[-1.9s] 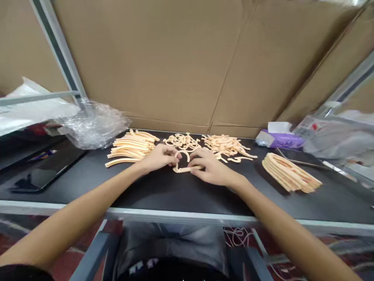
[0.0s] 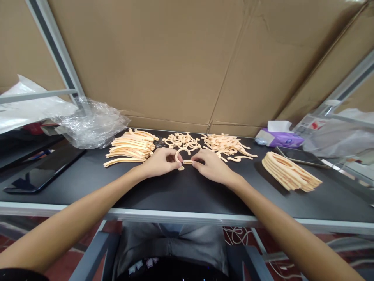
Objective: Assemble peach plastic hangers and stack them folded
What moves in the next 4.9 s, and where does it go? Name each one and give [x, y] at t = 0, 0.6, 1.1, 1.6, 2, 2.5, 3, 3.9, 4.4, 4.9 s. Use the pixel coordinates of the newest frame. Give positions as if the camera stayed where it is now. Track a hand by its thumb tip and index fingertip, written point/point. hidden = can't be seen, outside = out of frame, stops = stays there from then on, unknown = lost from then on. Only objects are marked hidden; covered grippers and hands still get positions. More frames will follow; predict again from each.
peach plastic hanger hook: [178, 154] [175, 149] [178, 151] [179, 159] [187, 156] [189, 157] [192, 154] [189, 147] [178, 126] [172, 118]
curved peach hanger arm: [198, 164] [199, 161] [196, 165] [197, 165] [200, 170] [201, 176] [204, 178] [201, 173] [195, 163] [193, 157]
left hand: [182, 165]/[181, 165] [184, 153]/[180, 154] [187, 159]/[183, 157] [184, 163]/[184, 163] [186, 166]/[187, 168] [187, 170]/[190, 175] [191, 173]/[190, 173] [193, 167]/[190, 166] [184, 151]/[183, 149] [179, 142]/[183, 142]
right hand: [192, 161]/[190, 163] [194, 157]/[192, 161] [191, 161]/[196, 172] [191, 163]/[194, 172] [192, 167]/[199, 176] [194, 170]/[203, 179] [195, 172]/[207, 181] [193, 168]/[201, 179] [188, 165]/[197, 171] [191, 160]/[193, 162]

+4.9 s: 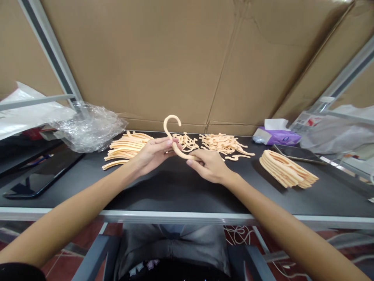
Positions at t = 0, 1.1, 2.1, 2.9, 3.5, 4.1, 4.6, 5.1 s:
peach plastic hanger hook: [168, 120] [159, 114] [178, 125] [198, 157] [197, 156] [193, 153] [192, 153] [186, 151]
curved peach hanger arm: [190, 158] [148, 143] [161, 150] [167, 167] [167, 167] [168, 163] stops
curved peach hanger arm: hidden [147, 163] [183, 177] [209, 170] [214, 176] stops
left hand: [175, 143]/[179, 143] [161, 132]/[161, 129] [178, 152]/[173, 148] [190, 174]/[187, 169] [187, 169]/[188, 169] [186, 165]/[185, 163] [186, 166]/[184, 162] [186, 167]/[184, 165]
right hand: [188, 161]/[190, 163] [144, 176]/[141, 170] [170, 170]/[170, 174] [194, 164]/[194, 169] [194, 172]/[197, 176] [192, 168]/[195, 174] [191, 167]/[197, 174] [191, 167]/[198, 175]

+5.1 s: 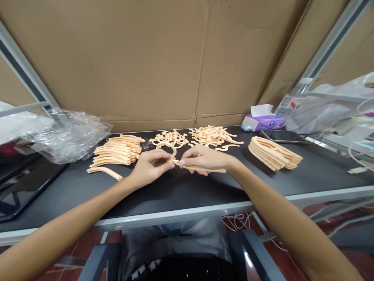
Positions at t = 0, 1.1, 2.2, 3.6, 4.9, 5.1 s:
peach plastic hanger hook: [174, 149] [180, 149] [181, 149] [183, 149] [177, 141] [177, 145]
curved peach hanger arm: [202, 169] [201, 173] [194, 174] [192, 176] [188, 168] [190, 168]
left hand: [175, 165]/[172, 164] [172, 163]/[177, 165] [171, 159]/[175, 161] [171, 162]/[171, 169] [169, 157]/[171, 155] [172, 162]/[174, 161]

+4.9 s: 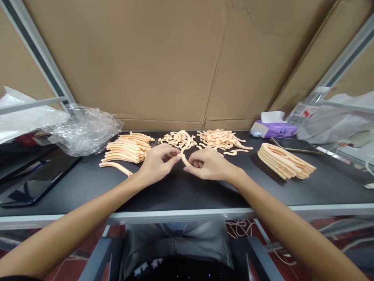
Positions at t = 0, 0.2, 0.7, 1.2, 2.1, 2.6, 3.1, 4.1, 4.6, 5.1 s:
peach plastic hanger hook: [188, 141] [187, 146] [184, 155] [185, 154] [184, 153] [185, 153] [186, 154] [186, 153] [182, 153] [186, 151]
curved peach hanger arm: [164, 162] [166, 163] [168, 169] [171, 171] [169, 172] [169, 172] [169, 172] [162, 173] [159, 164] [160, 165]
curved peach hanger arm: [198, 169] [199, 169] [199, 173] [201, 170] [205, 171] [205, 171] [206, 170] [205, 173] [201, 170] [202, 171]
notched peach hanger end piece: hidden hidden hidden hidden hidden [212, 146] [219, 128] [218, 134] [218, 134] [232, 174]
left hand: [180, 156]/[181, 155] [181, 162]/[183, 161] [181, 168]/[184, 169] [178, 167]/[185, 165] [180, 165]/[187, 161] [181, 165]/[188, 162] [180, 165]/[188, 161] [216, 174]/[211, 175] [208, 171]/[208, 172] [211, 174]/[208, 175]
right hand: [187, 169]/[197, 171] [193, 169]/[203, 172] [191, 170]/[203, 174] [192, 160]/[198, 165] [217, 153]/[213, 151] [210, 144]/[207, 148] [222, 119]/[222, 121] [209, 124]/[204, 131] [209, 128]/[210, 135] [223, 170]/[228, 180]

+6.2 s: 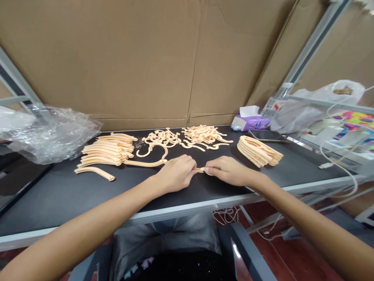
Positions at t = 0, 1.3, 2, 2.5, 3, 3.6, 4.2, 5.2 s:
peach plastic hanger hook: [164, 147] [167, 148] [169, 149] [168, 149] [169, 146] [168, 152] [168, 153] [166, 156]
curved peach hanger arm: [144, 164] [145, 166] [146, 167] [146, 166] [147, 167] [149, 166] [150, 167] [150, 169]
notched peach hanger end piece: hidden hidden hidden hidden hidden [222, 145] [213, 148] [165, 133]
left hand: [196, 170]/[193, 173] [195, 171]/[194, 173] [196, 171]/[194, 172] [196, 171]/[194, 172] [197, 168]/[194, 170] [194, 170]/[195, 173] [196, 171]/[195, 174] [166, 136]/[165, 130]
right hand: [205, 169]/[214, 177] [208, 171]/[215, 174] [214, 172]/[212, 172] [209, 172]/[213, 174] [206, 170]/[212, 176] [217, 154]/[220, 164] [213, 148]/[214, 151] [167, 134]/[168, 128]

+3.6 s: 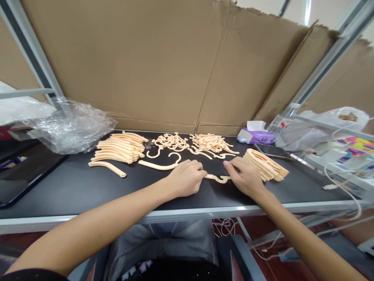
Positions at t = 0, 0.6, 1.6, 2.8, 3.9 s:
peach plastic hanger hook: [177, 155] [177, 157] [177, 159] [193, 150] [206, 153]
curved peach hanger arm: [158, 167] [158, 168] [161, 170] [175, 169] [179, 167]
curved peach hanger arm: [195, 173] [194, 174] [192, 176] [212, 174] [214, 167]
notched peach hanger end piece: [230, 179] [228, 178] [228, 179] [244, 182] [241, 166]
notched peach hanger end piece: [231, 155] [221, 157] [180, 137] [152, 160] [154, 164]
left hand: [202, 176]/[202, 178] [204, 177]/[202, 179] [180, 140]/[180, 134] [155, 163]/[155, 167] [158, 165]/[156, 172]
right hand: [226, 162]/[228, 172] [220, 157]/[220, 160] [183, 138]/[183, 133] [167, 169]/[166, 170] [169, 166]/[168, 170]

